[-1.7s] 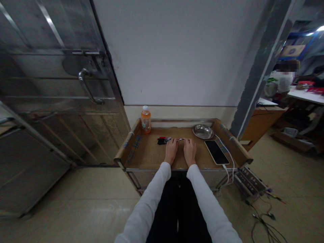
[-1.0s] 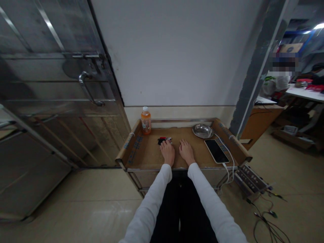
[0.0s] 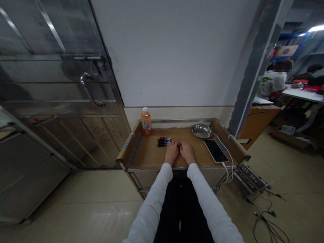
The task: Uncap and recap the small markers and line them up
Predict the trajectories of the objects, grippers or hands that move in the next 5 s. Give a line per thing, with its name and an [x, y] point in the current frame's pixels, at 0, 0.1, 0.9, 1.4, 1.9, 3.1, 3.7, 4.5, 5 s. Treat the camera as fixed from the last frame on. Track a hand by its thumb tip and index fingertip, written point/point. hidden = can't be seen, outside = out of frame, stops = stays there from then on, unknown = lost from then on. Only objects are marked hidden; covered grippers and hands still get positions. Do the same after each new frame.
small black-capped marker: [164, 146] [164, 146] [164, 146] [166, 144] [177, 141] [179, 142] stops
left hand: [177, 147]/[178, 146] [176, 147]/[178, 146] [175, 146]/[176, 144] [173, 146]/[173, 143] [173, 145]/[174, 139] [174, 141]/[175, 138] [172, 140]/[173, 137] [174, 144]/[178, 141] [178, 145]/[180, 145]

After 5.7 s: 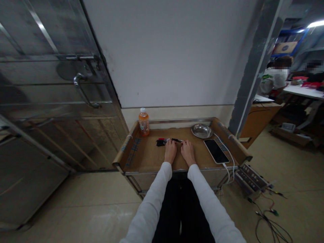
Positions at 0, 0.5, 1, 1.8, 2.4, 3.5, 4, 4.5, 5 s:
small black-capped marker: [163, 145] [163, 145] [170, 144] [177, 142] [177, 144] [177, 142] stops
left hand: [174, 145]/[176, 144] [171, 145]/[172, 140] [172, 147]/[172, 143] [176, 143]/[176, 139] [173, 141]/[171, 138] [173, 143]/[176, 141] [176, 145]/[178, 145] [175, 144]/[177, 144] [166, 145]/[166, 143]

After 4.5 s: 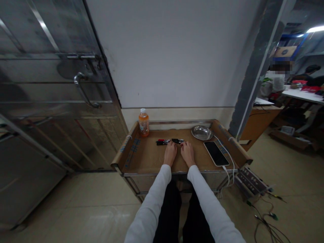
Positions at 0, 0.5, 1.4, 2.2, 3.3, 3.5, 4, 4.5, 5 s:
small black-capped marker: [163, 144] [163, 144] [176, 143] stops
small black-capped marker: [163, 142] [163, 142] [163, 142] [163, 142] [163, 142] [162, 142] [167, 143] [177, 144] [177, 145]
left hand: [175, 146]/[176, 145] [166, 146]/[166, 144] [176, 143]/[174, 140] [177, 148]/[179, 146] [174, 145]/[175, 144] [167, 146]/[167, 141] [170, 145]/[169, 145] [178, 146]/[175, 140] [170, 142]/[169, 139]

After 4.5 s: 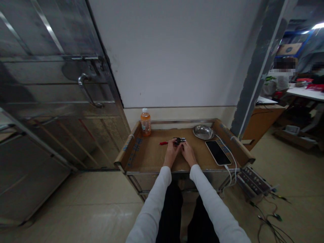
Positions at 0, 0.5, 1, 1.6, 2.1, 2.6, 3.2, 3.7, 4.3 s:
small red-capped marker: [165, 143] [165, 143] [165, 143] [165, 143] [167, 143] [165, 144] [179, 146] stops
left hand: [180, 145]/[177, 140] [172, 141]/[170, 138] [178, 147]/[178, 145] [178, 147]/[179, 147] [169, 144]/[169, 142] [165, 146]/[165, 145] [180, 145]/[178, 141] [174, 142]/[174, 139] [179, 146]/[181, 145]

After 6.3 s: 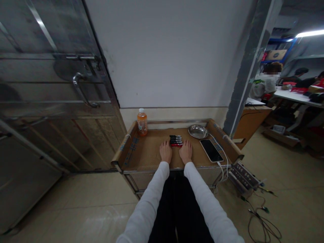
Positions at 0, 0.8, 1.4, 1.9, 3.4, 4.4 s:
left hand: [168, 145]/[170, 141] [167, 145]/[168, 143] [174, 148]/[175, 147] [174, 145]/[176, 144] [177, 147]/[178, 146] [172, 142]/[173, 141]
right hand: [184, 147]/[184, 140] [185, 146]/[184, 142] [182, 147]/[180, 146] [180, 144]/[178, 142] [183, 142]/[181, 141] [180, 146]/[176, 137]

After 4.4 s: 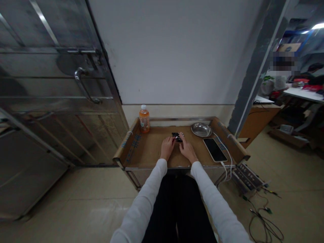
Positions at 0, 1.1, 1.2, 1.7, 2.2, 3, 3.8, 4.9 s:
small black-capped marker: [179, 141] [179, 140] [178, 140] [178, 141] [178, 143] [176, 142] [165, 140] [164, 141]
small red-capped marker: [176, 138] [163, 140] stops
left hand: [174, 141]/[175, 139] [175, 143]/[176, 143] [175, 143]/[176, 143] [176, 143]/[177, 143] [176, 143]/[178, 142] [177, 143]/[177, 142] [167, 141]/[168, 141] [177, 143]/[180, 142]
right hand: [182, 144]/[179, 135] [183, 144]/[182, 143] [183, 144]/[182, 143] [182, 143]/[182, 143] [180, 144]/[178, 143] [183, 142]/[181, 140] [183, 144]/[180, 139] [182, 142]/[182, 143]

